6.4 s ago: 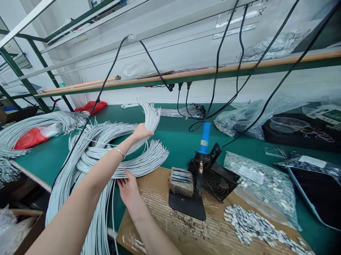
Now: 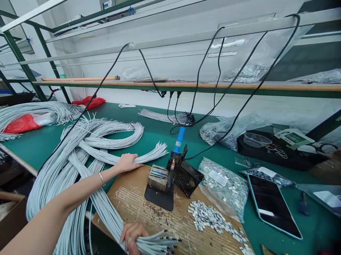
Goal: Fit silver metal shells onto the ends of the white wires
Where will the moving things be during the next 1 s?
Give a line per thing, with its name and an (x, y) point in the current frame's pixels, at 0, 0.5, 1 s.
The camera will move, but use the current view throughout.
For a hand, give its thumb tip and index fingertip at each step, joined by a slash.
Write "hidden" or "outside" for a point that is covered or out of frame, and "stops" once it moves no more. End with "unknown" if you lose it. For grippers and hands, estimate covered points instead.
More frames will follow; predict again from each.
bundle of white wires with stripped ends: (115, 222) (130, 211) (140, 197)
left hand: (138, 164)/(138, 159) (121, 217)/(118, 199) (130, 192)/(125, 180)
right hand: (128, 228)/(123, 223) (166, 205)/(162, 211) (190, 216)/(181, 209)

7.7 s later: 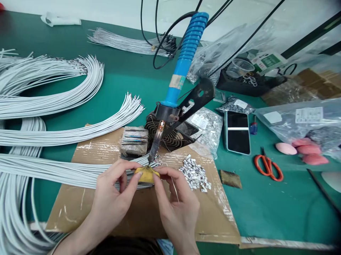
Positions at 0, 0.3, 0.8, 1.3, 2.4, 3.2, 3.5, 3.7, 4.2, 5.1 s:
bundle of white wires with stripped ends: (83, 175) (83, 175) (94, 175) stops
yellow sponge: (147, 175) (148, 173) (244, 180) (241, 177) stops
single white wire: hidden hidden hidden (106, 197) (93, 207) (90, 208) (89, 209) (89, 210) (96, 206) (95, 199)
thin solder wire: (175, 190) (180, 193) hidden hidden (181, 213) (180, 221) (184, 222) (183, 223) (169, 225) (183, 211)
small silver metal connector shell: hidden hidden hidden hidden (157, 201) (149, 205) (148, 207) (150, 208) (145, 195) (149, 193)
left hand: (137, 171)/(141, 170) (139, 170)/(140, 167) (108, 193)/(117, 188) (101, 199)/(114, 197) (146, 195)/(142, 205) (146, 200)/(136, 207) (145, 200)/(136, 212) (142, 199)/(135, 212) (148, 188)/(143, 200) (145, 191)/(142, 197)
right hand: (157, 177)/(156, 174) (155, 171)/(156, 170) (254, 178)/(262, 185) (277, 207)/(237, 187) (158, 198)/(156, 202) (148, 200)/(143, 203) (144, 203)/(144, 210) (147, 203)/(143, 210) (145, 197)/(142, 199) (149, 189)/(144, 189)

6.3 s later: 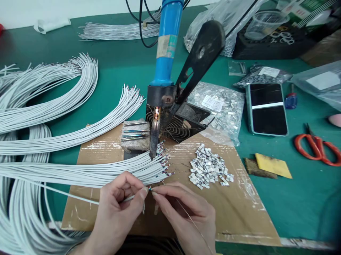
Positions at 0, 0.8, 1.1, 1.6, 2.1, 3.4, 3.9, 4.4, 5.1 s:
single white wire: (94, 202) (94, 203) (95, 202) (97, 200) (98, 198) (96, 185) (95, 184) stops
thin solder wire: (192, 220) (203, 213) (199, 212) (197, 212) (195, 211) (190, 196) stops
small silver metal connector shell: (151, 189) (149, 190) (156, 190) (155, 191) (154, 188) (154, 160) stops
left hand: (151, 188)/(143, 196) (153, 191)/(143, 196) (154, 192)/(149, 199) (154, 190)/(150, 198) (152, 186)/(149, 195) (149, 162)/(147, 168) (146, 158)/(147, 165) stops
right hand: (154, 192)/(152, 193) (172, 186)/(169, 187) (160, 186)/(158, 193) (157, 188)/(154, 189) (159, 183)/(154, 184) (166, 170)/(168, 182) (166, 168)/(169, 180) stops

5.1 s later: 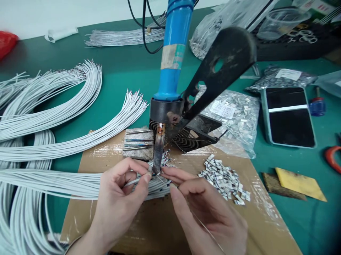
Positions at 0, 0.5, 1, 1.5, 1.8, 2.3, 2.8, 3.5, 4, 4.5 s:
right hand: (171, 185)/(176, 201) (169, 185)/(172, 200) (168, 185)/(173, 198) (169, 185)/(171, 200) (169, 185)/(172, 199) (168, 184)/(172, 199) (167, 183)/(171, 197) (167, 183)/(170, 196) (166, 184)/(168, 196) (166, 184)/(166, 193)

